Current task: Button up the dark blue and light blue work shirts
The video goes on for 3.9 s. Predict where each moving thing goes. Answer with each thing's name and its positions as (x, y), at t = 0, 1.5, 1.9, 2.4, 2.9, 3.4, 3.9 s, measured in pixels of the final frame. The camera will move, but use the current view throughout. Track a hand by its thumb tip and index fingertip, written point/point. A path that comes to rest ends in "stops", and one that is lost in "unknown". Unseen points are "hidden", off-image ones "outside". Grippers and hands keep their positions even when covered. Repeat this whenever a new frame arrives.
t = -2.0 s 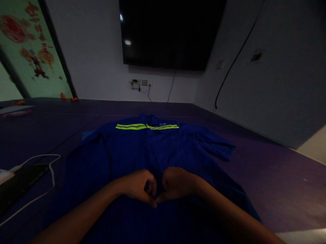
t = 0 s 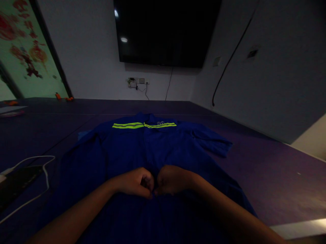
left hand: (151, 200)/(151, 195) (147, 185)/(146, 183) (147, 183)/(146, 183) (144, 183)/(145, 185) (144, 184)/(146, 186) (144, 186)/(144, 188) (144, 185)/(144, 187)
right hand: (156, 195)/(166, 196) (152, 173)/(154, 179) (152, 183)/(154, 181) (153, 181)/(153, 182) (156, 183)/(154, 183) (157, 186)/(154, 186) (155, 186)/(153, 186)

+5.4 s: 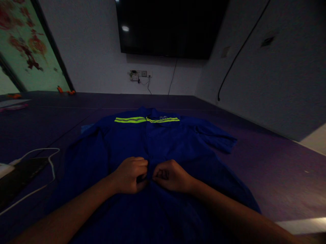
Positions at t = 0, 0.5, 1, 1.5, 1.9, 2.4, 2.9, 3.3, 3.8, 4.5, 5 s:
left hand: (147, 182)/(142, 181) (146, 177)/(147, 181) (148, 178)/(147, 180) (148, 177)/(146, 180) (149, 178)/(146, 180) (150, 182)/(153, 178) (150, 183)/(151, 180) (148, 181)/(148, 183) (147, 181)/(147, 183) (149, 180)/(149, 179) (148, 180)/(149, 179)

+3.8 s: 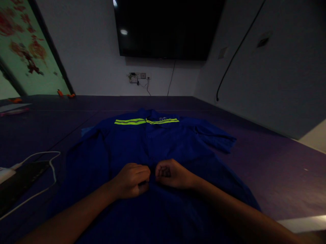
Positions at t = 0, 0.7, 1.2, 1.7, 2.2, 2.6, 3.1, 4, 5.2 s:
left hand: (148, 182)/(147, 184) (149, 181)/(150, 180) (148, 181)/(149, 180) (148, 182)/(150, 183) (151, 186)/(153, 184) (153, 192)/(152, 188) (161, 224)/(151, 211) (155, 201)/(153, 203) (151, 182)/(155, 181)
right hand: (157, 183)/(157, 180) (158, 184)/(157, 182) (155, 181)/(156, 180) (153, 176)/(157, 180) (153, 176)/(157, 181) (152, 176)/(157, 179) (170, 225)/(163, 211) (162, 176)/(160, 175) (163, 167)/(170, 170)

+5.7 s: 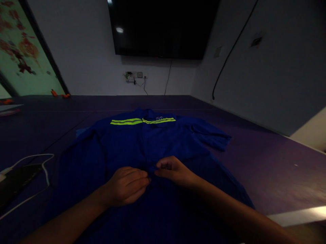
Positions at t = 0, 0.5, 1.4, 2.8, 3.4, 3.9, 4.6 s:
dark blue work shirt: (148, 163) (148, 162) (149, 161) (148, 160) (148, 160) (149, 174) (147, 191)
left hand: (144, 184)/(150, 184) (144, 183)/(148, 184) (146, 183)/(148, 179) (144, 186)/(149, 185) (147, 192)/(151, 192) (135, 176)/(134, 161) outside
right hand: (153, 173)/(160, 176) (153, 174)/(156, 177) (151, 186)/(152, 178) (148, 193)/(155, 183) (152, 191)/(153, 187) (158, 196)/(158, 181) (242, 188)/(233, 172)

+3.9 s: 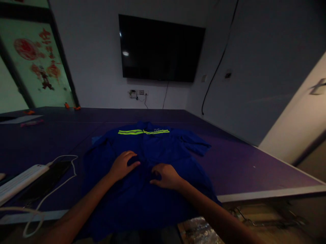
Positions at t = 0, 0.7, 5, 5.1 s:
dark blue work shirt: (148, 168) (146, 178) (236, 160) (237, 160)
left hand: (139, 167)/(138, 159) (101, 202)/(105, 197) (205, 164)/(201, 156) (205, 161)/(201, 155)
right hand: (153, 182)/(154, 174) (206, 176)/(202, 167) (279, 168)/(274, 172) (274, 166)/(270, 166)

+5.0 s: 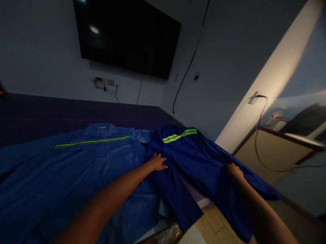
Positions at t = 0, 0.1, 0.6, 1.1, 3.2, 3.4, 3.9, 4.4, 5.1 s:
dark blue work shirt: (196, 163) (196, 163) (198, 162) (194, 160) (176, 159) stops
light blue work shirt: (87, 180) (87, 180) (87, 180) (87, 180) (87, 180) (88, 193) (98, 176) (99, 175) (96, 177)
left hand: (168, 170)/(167, 160) (169, 166)/(167, 159) (169, 149)/(167, 146) (164, 142)/(164, 139) (66, 191)/(81, 176) (95, 147)/(97, 146) (99, 142)/(98, 143) (97, 141)/(101, 140) (98, 138)/(100, 139)
right hand: (225, 165)/(222, 168) (222, 163)/(219, 163) (169, 160)/(166, 153) (164, 148)/(163, 143) unknown

